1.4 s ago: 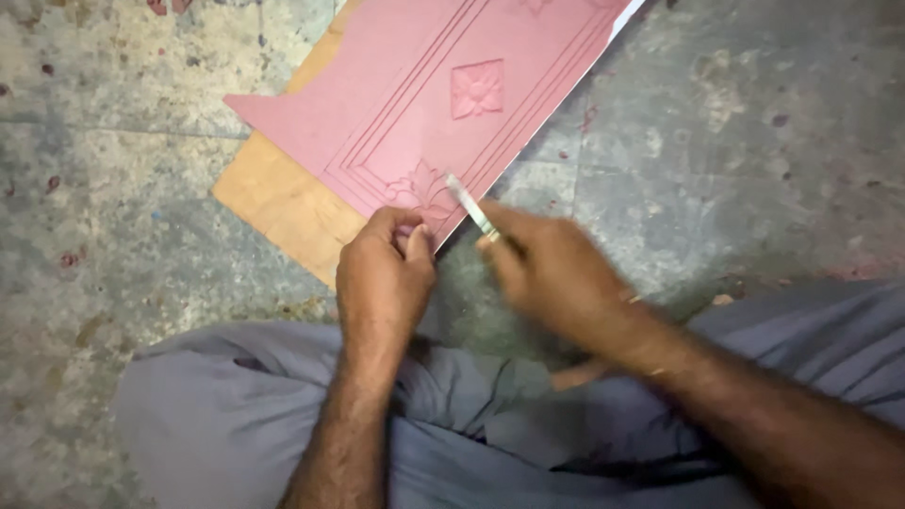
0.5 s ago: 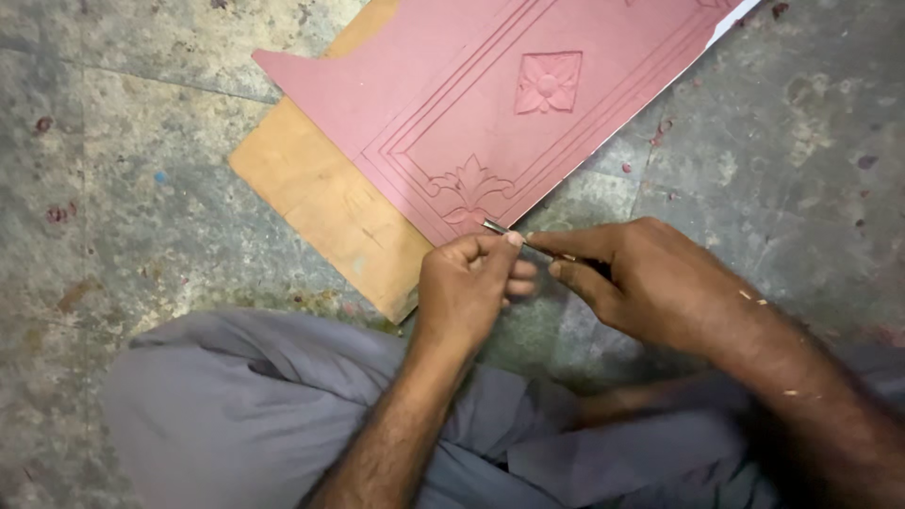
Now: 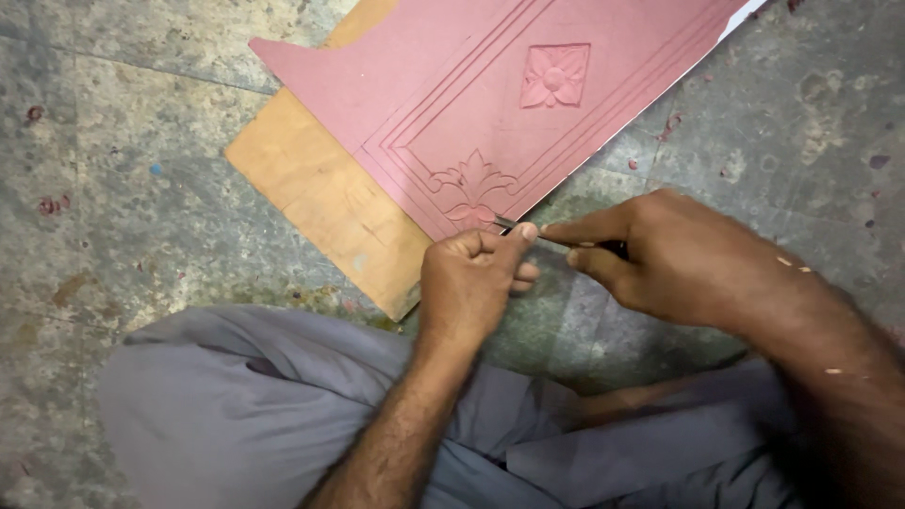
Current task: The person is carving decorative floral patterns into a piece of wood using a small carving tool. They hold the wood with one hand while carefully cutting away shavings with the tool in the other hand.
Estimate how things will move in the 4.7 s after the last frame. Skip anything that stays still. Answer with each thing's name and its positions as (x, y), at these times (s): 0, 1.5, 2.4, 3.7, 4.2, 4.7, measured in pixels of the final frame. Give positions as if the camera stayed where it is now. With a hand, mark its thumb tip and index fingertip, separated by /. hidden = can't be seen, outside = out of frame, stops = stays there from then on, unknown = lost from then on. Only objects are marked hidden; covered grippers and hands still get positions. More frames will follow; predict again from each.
small metal carving chisel with dark handle: (568, 243) (538, 250) (578, 235) (568, 233) (572, 234) (556, 234)
left hand: (531, 229)/(525, 260) (517, 230)/(485, 277) (487, 216)/(457, 238) (520, 232)/(460, 239) (524, 230)/(456, 233) (509, 225)/(456, 231)
right hand: (583, 272)/(562, 242) (547, 274)/(522, 233) (567, 261)/(546, 205) (566, 267)/(550, 240) (585, 264)/(564, 239) (550, 261)/(517, 227)

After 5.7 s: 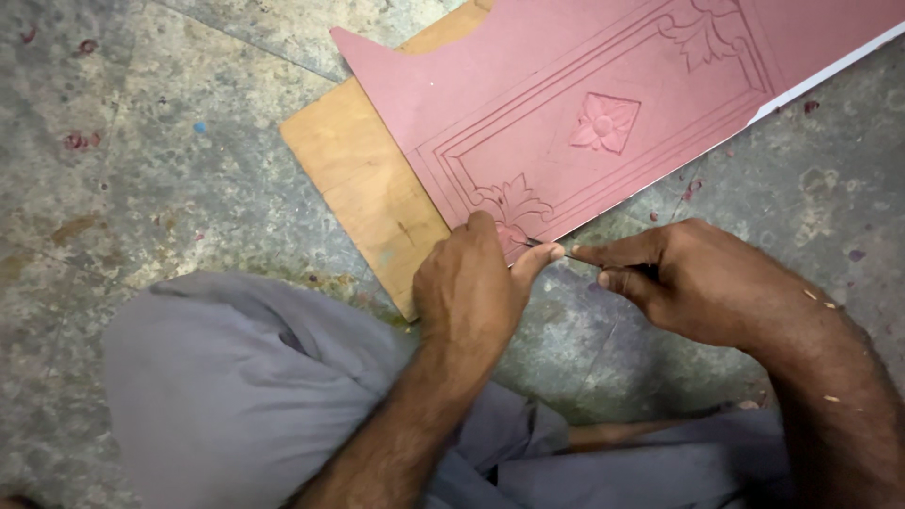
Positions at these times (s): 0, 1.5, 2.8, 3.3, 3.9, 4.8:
small metal carving chisel with dark handle: (597, 263) (584, 285) (583, 283) (568, 290) (587, 293) (567, 301)
left hand: (558, 255)/(488, 245) (522, 253)/(480, 253) (551, 263)/(492, 238) (522, 241)/(481, 243) (522, 223)/(486, 235) (536, 265)/(485, 242)
right hand: (591, 288)/(577, 262) (577, 306)/(561, 266) (579, 307)/(557, 268) (557, 303)/(548, 261) (585, 312)/(569, 268) (565, 319)/(546, 269)

